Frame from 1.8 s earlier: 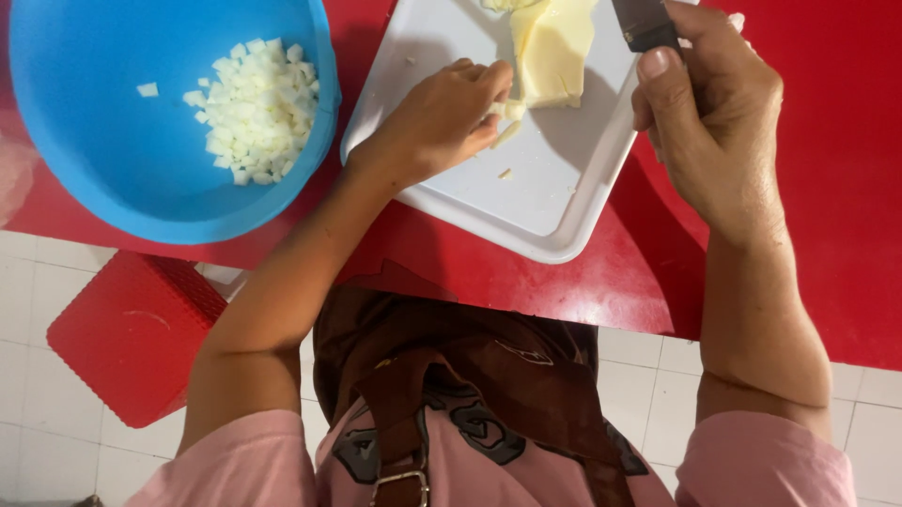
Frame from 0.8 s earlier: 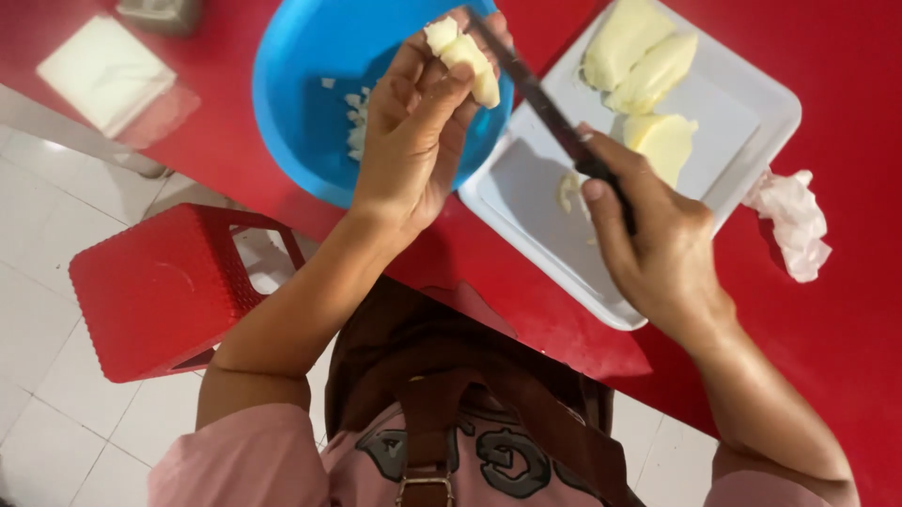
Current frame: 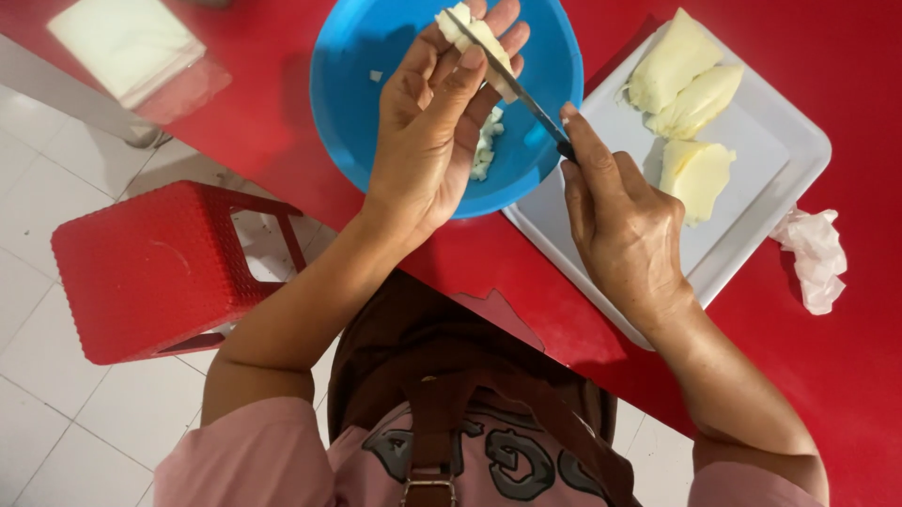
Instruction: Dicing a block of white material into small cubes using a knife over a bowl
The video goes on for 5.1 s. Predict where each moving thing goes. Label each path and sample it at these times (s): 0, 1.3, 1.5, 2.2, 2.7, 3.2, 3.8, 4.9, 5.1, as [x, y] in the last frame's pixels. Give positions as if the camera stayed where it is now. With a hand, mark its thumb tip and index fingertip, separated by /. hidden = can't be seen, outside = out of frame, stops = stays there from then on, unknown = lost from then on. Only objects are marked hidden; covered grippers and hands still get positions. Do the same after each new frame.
black-handled knife: [533, 107] [511, 112] [513, 113] [532, 112] [525, 101] [535, 113] [542, 107] [528, 120] [520, 120]
small slice of white food: [476, 49] [466, 65] [459, 66] [455, 78] [440, 82] [440, 81] [428, 74] [423, 82] [421, 78]
left hand: [479, 61]/[483, 8] [468, 56]/[473, 23] [497, 76]/[476, 28] [463, 77]/[459, 58] [443, 71]/[441, 70] [447, 81]/[455, 47] [445, 84]/[450, 49] [446, 83]/[454, 48] [441, 75]/[444, 44]
right hand: [573, 165]/[577, 117] [544, 173]/[544, 119] [543, 175]/[541, 124] [555, 163]/[546, 123] [564, 164]/[565, 114] [578, 168]/[578, 124] [579, 169]/[581, 119] [568, 178]/[562, 127] [562, 180]/[561, 127]

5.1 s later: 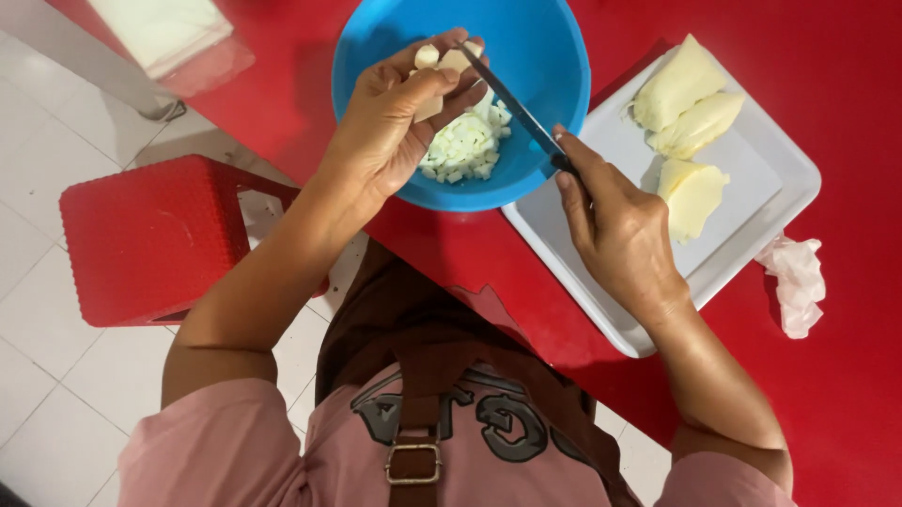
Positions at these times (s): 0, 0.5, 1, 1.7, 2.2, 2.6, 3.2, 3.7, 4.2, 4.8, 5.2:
black-handled knife: [527, 121] [531, 109] [513, 108] [516, 109] [534, 99] [535, 100] [536, 105] [547, 111] [558, 110] [542, 100] [540, 98]
small slice of white food: [438, 73] [443, 67] [440, 57] [436, 54] [421, 75] [416, 91] [418, 94] hidden hidden [452, 61] [454, 60]
left hand: [457, 72]/[463, 44] [463, 66]/[466, 31] [450, 56]/[459, 19] [440, 44]/[457, 10] [450, 50]/[463, 31] [438, 54]/[448, 69] [425, 79]/[439, 64] [435, 133]/[443, 147] [486, 112]/[482, 117] [478, 49]/[476, 44] [477, 45]/[491, 34]
right hand: [561, 182]/[564, 132] [563, 168]/[565, 122] [546, 162]/[547, 114] [551, 165]/[550, 119] [568, 146]/[567, 103] [569, 153]/[570, 110] [569, 157]/[566, 116] [577, 159]/[575, 120] [586, 157]/[583, 122] [575, 158]/[575, 115] [571, 156]/[576, 110]

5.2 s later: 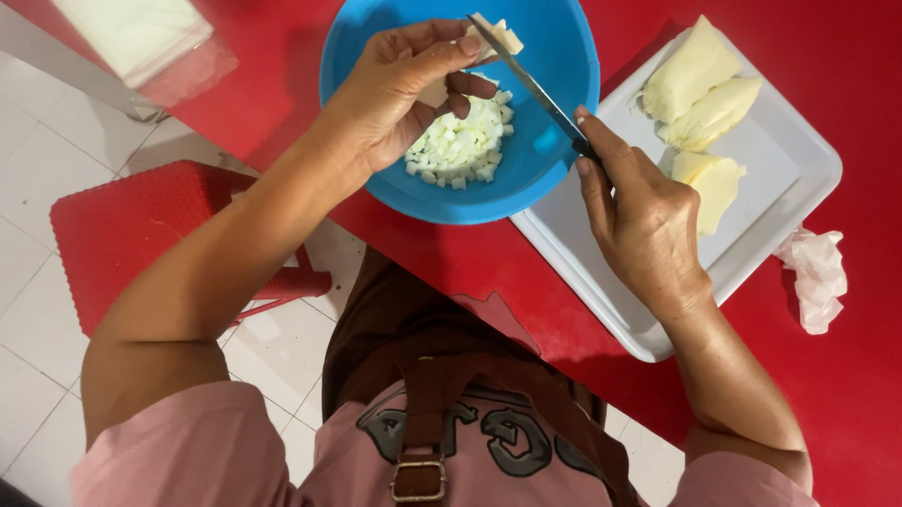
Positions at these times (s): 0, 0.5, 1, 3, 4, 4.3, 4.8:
small slice of white food: [454, 68] [457, 63] [432, 93] [441, 92] [454, 62] [458, 71] [464, 64]
left hand: [479, 51]/[493, 36] [479, 46]/[492, 23] [459, 67]/[478, 57] [460, 84]/[477, 71] [457, 43]/[476, 32] [466, 74]/[479, 46] [466, 71]/[486, 36]
right hand: [583, 165]/[589, 117] [573, 162]/[578, 113] [579, 157]/[570, 117] [781, 274]/[830, 257] [587, 170]/[580, 115] [591, 176]/[580, 128] [594, 174]/[581, 128]

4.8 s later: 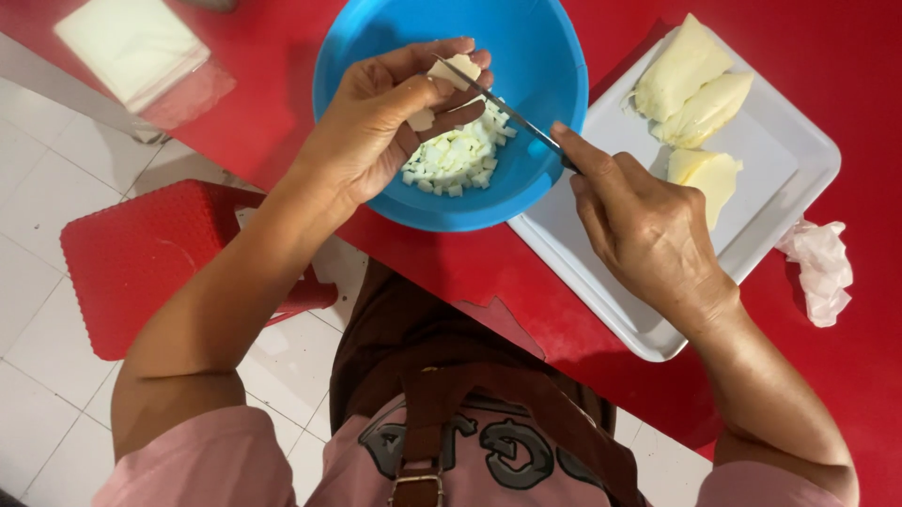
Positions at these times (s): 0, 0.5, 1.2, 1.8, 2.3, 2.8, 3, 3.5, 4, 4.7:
small slice of white food: [450, 76] [443, 82] [429, 101] [425, 115] [428, 106] [431, 102] [424, 104] [426, 102] [429, 103] [422, 90]
left hand: [452, 83]/[469, 48] [452, 83]/[464, 54] [442, 70]/[452, 69] [439, 81]/[444, 75] [432, 61]/[440, 60] [436, 54]/[450, 46] [427, 56]/[447, 48] [430, 57]/[448, 51] [420, 49]/[449, 40] [434, 83]/[433, 69]
right hand: [583, 177]/[567, 133] [585, 177]/[563, 137] [603, 163]/[551, 141] [570, 189]/[559, 137] [573, 184]/[566, 134] [580, 177]/[564, 130] [579, 175]/[564, 129] [573, 180]/[564, 130] [567, 182]/[554, 132] [567, 184]/[561, 134]

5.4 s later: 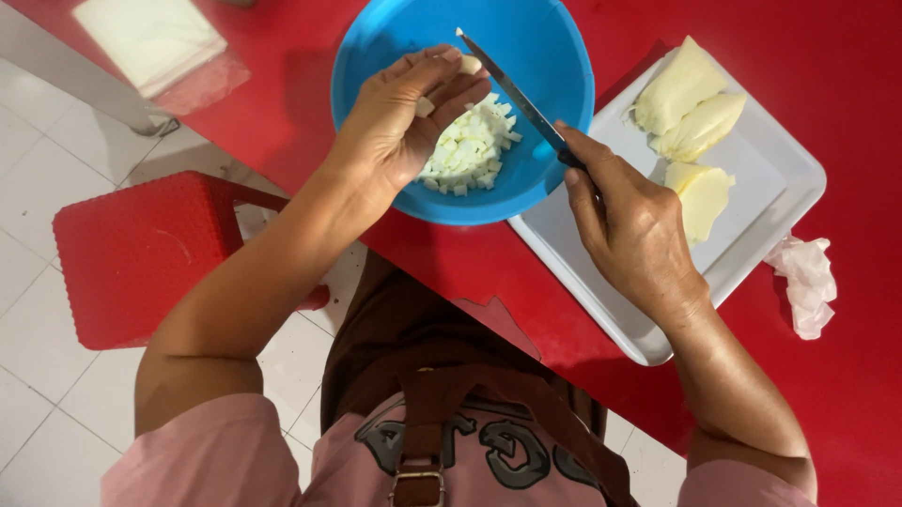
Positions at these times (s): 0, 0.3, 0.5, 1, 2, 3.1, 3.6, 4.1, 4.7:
small slice of white food: [455, 73] [458, 58] [457, 54] [465, 62] [469, 44] [432, 102] [454, 71] [448, 65] [444, 58]
left hand: [451, 55]/[453, 53] [456, 54]/[438, 44] [456, 55]/[429, 41] [463, 64]/[441, 50] [464, 54]/[454, 34] [465, 60]/[456, 45] [462, 70]/[462, 55] [444, 59]/[443, 51] [450, 56]/[437, 53]

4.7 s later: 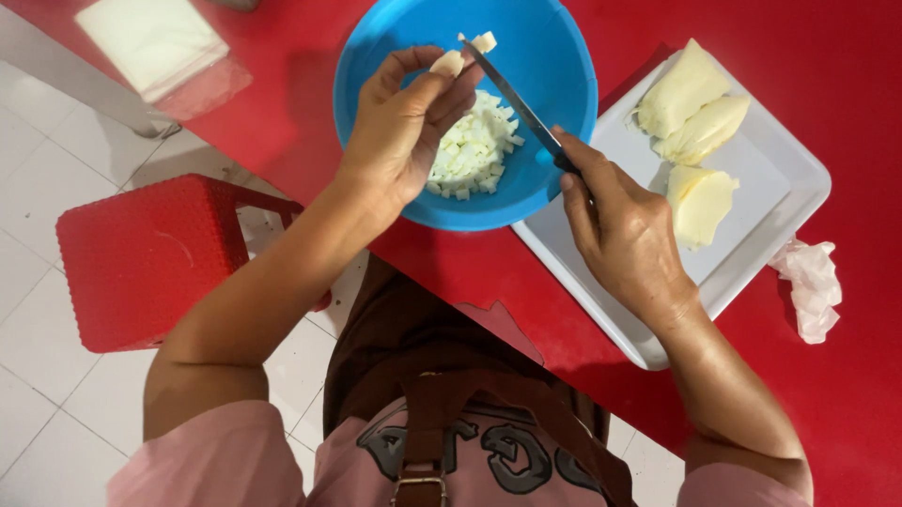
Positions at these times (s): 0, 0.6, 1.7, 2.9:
black-handled knife: [534, 124] [533, 125] [520, 131] [599, 133]
left hand: [453, 62]/[440, 58] [463, 69]/[467, 48] [454, 69]/[464, 43] [455, 109]/[489, 94]
right hand: [569, 183]/[562, 134] [570, 183]/[562, 134] [562, 187]/[551, 142] [628, 177]/[617, 136]

